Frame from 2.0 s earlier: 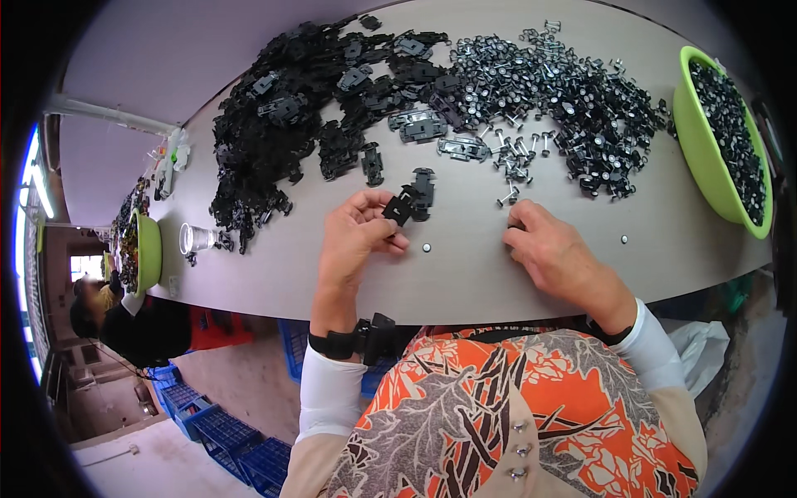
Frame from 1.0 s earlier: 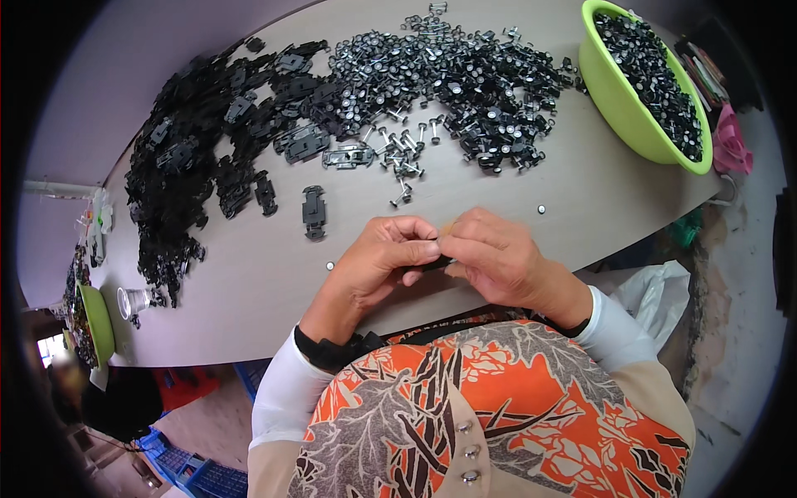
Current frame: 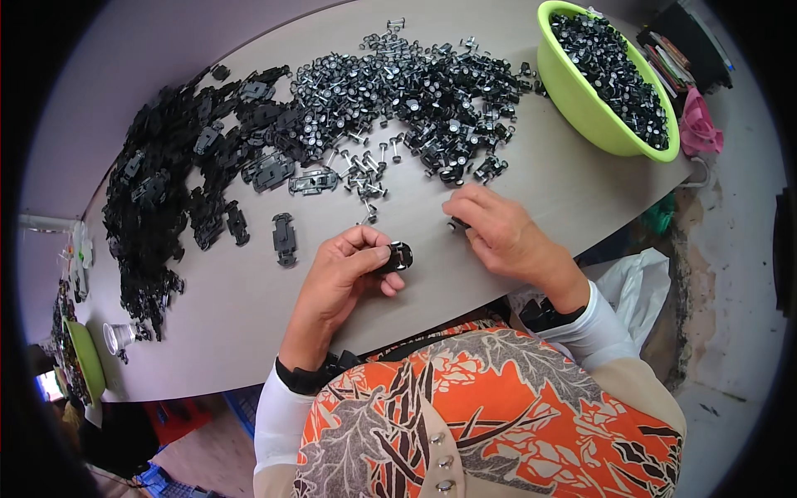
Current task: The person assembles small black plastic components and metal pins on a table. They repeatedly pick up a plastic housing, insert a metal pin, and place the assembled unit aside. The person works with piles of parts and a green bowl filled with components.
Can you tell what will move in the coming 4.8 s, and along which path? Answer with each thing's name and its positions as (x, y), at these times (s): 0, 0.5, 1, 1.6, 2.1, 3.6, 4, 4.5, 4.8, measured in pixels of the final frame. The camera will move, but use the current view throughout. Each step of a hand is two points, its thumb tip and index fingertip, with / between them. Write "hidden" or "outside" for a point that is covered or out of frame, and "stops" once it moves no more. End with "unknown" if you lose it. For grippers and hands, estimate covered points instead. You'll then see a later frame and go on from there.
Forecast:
black plastic toy car chassis: (391, 258) (394, 254) (385, 264) (380, 276) (310, 357) hidden hidden hidden hidden
black plastic toy car chassis: (284, 239) (284, 239) (284, 239) (284, 239) (284, 239) (375, 257) (395, 259) stops
small wheeled gearbox: (458, 223) (441, 225) (396, 256) (386, 272) (328, 354) hidden hidden hidden hidden
metal axle pin with wheels: hidden hidden hidden hidden hidden (393, 256) (416, 254) stops
left hand: (385, 249)/(388, 246) (369, 227)/(402, 241) (369, 243)/(396, 250) (374, 260)/(382, 278) (315, 357)/(297, 359) (370, 238)/(379, 240) (385, 242)/(392, 252) (393, 244)/(402, 252) (393, 246)/(401, 251)
right hand: (475, 227)/(450, 211) (456, 227)/(448, 219) (417, 265)/(407, 261) (403, 280)/(403, 279) (376, 231)/(373, 212) (405, 263)/(385, 242) (420, 267)/(412, 250) (436, 245)/(426, 215) (459, 194)/(444, 179)

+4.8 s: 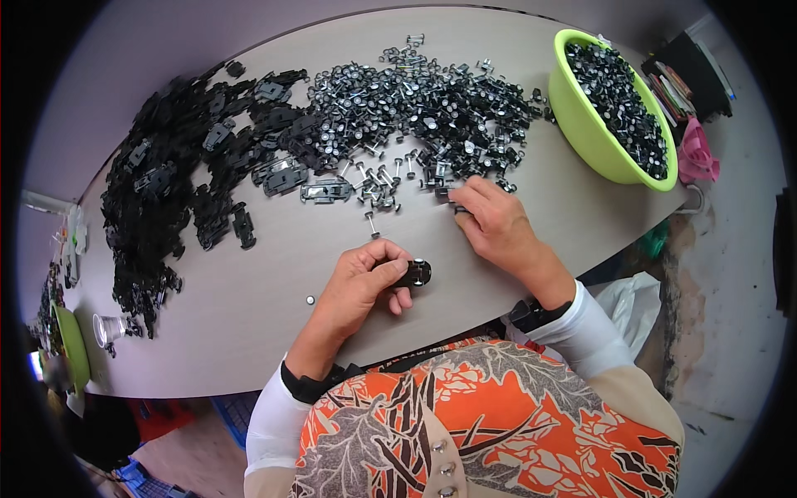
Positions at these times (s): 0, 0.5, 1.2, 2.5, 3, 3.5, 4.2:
black plastic toy car chassis: (408, 273) (404, 267) (394, 263) (394, 284) (341, 331) hidden hidden
black plastic toy car chassis: (325, 190) (325, 190) (325, 190) (325, 190) (325, 190) (325, 190) (320, 207)
metal axle pin with wheels: (420, 271) (415, 266) (405, 261) hidden hidden hidden hidden
small wheeled gearbox: (458, 205) (446, 262) (455, 261) (401, 279) (360, 329) hidden hidden
metal axle pin with wheels: (372, 225) (372, 225) (372, 225) (372, 225) (372, 225) (379, 229) (390, 239)
left hand: (403, 260)/(409, 265) (396, 253)/(403, 253) (386, 251)/(394, 247) (388, 267)/(394, 284) (345, 328)/(326, 334) (271, 395)/(266, 393) (318, 214)/(309, 203)
right hand: (468, 214)/(456, 198) (473, 264)/(455, 258) (463, 255)/(467, 261) (409, 294)/(419, 292) (385, 297)/(367, 287) (391, 242)/(389, 238) (399, 261)/(393, 252)

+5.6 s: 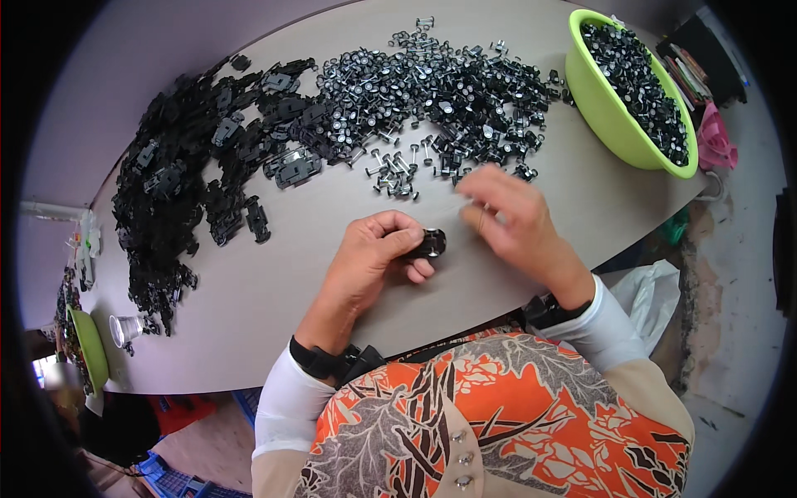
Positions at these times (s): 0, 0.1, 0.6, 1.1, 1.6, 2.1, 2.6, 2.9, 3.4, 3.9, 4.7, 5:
black plastic toy car chassis: (422, 244) (417, 241) (415, 246) (419, 249) (382, 282) (292, 403) hidden hidden hidden hidden hidden hidden
black plastic toy car chassis: (257, 219) (257, 219) (257, 219) (257, 219) (257, 219) (257, 219) (257, 219) (267, 206) (359, 239) (391, 235) (411, 256) (423, 255)
small wheeled gearbox: (460, 182) (459, 182) (425, 242) (427, 246) (354, 340) (307, 399) hidden hidden hidden hidden hidden hidden
metal axle pin with wheels: hidden hidden hidden hidden hidden hidden (429, 241) (432, 247) (454, 244) (435, 241) (434, 255) (431, 254)
left hand: (420, 228)/(423, 234) (413, 226)/(420, 227) (397, 213)/(436, 226) (414, 228)/(422, 245) (408, 284)/(391, 283) (294, 401)/(278, 406) (254, 252)/(251, 258) (275, 215)/(256, 215) (358, 225)/(354, 222) (395, 232)/(391, 223) (406, 233)/(413, 242) (408, 241)/(415, 243)
right hand: (467, 214)/(459, 191) (470, 191)/(459, 176) (446, 246)/(438, 244) (442, 261)/(442, 256) (413, 305)/(392, 290) (424, 198)/(410, 186) (441, 255)/(435, 250) (430, 257)/(421, 234) (450, 251)/(440, 234) (440, 249)/(441, 239) (439, 262)/(426, 240) (450, 252)/(439, 231)

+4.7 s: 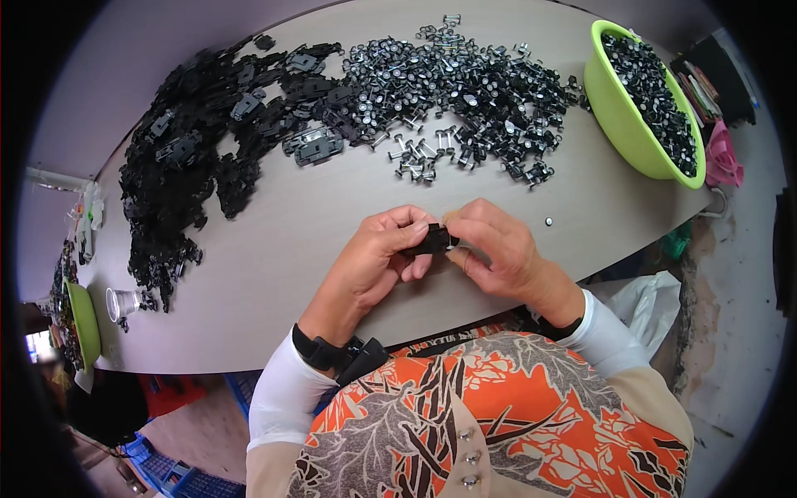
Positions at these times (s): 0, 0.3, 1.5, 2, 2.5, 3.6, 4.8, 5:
small wheeled gearbox: hidden hidden (496, 207) (491, 219) (472, 206) (430, 232) hidden hidden
left hand: (423, 219)/(430, 228) (425, 227)/(431, 230) (425, 225)/(429, 225) (425, 218)/(433, 222) (408, 200)/(436, 214) (418, 218)/(421, 237) (282, 272)/(280, 275) (321, 163)/(315, 142)
right hand: (454, 251)/(445, 225) (466, 240)/(458, 217) (524, 191)/(519, 186) (506, 220)/(498, 215) (489, 211)/(485, 209) (447, 240)/(439, 240) (452, 173)/(446, 172) (476, 195)/(468, 192)

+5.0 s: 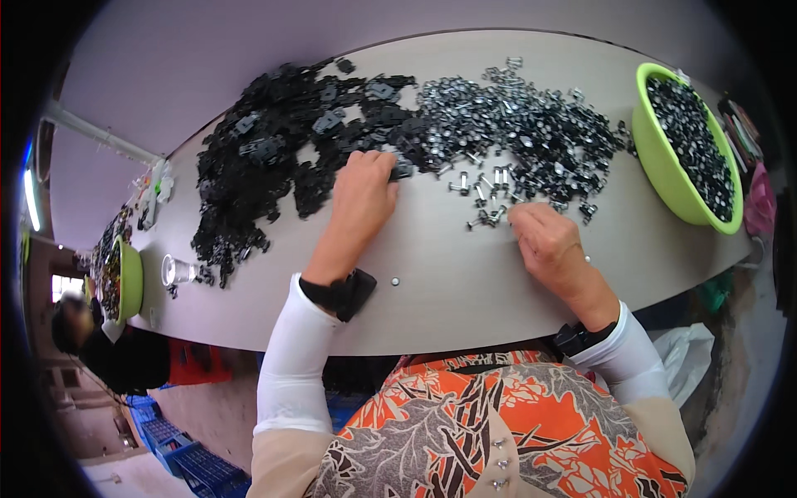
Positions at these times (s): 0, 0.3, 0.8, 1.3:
black plastic toy car chassis: (394, 167) (396, 173) (486, 247) (485, 249)
black plastic toy car chassis: (387, 152) (380, 183) (394, 188) (394, 188)
metal axle pin with wheels: hidden (522, 241) (536, 255) (527, 250)
left hand: (394, 182)/(391, 163) (385, 182)/(385, 172) (487, 245)/(489, 239) (489, 250)/(487, 247)
right hand: (527, 229)/(519, 225) (535, 271)/(529, 256) (536, 259)/(530, 240) (528, 263)/(524, 235)

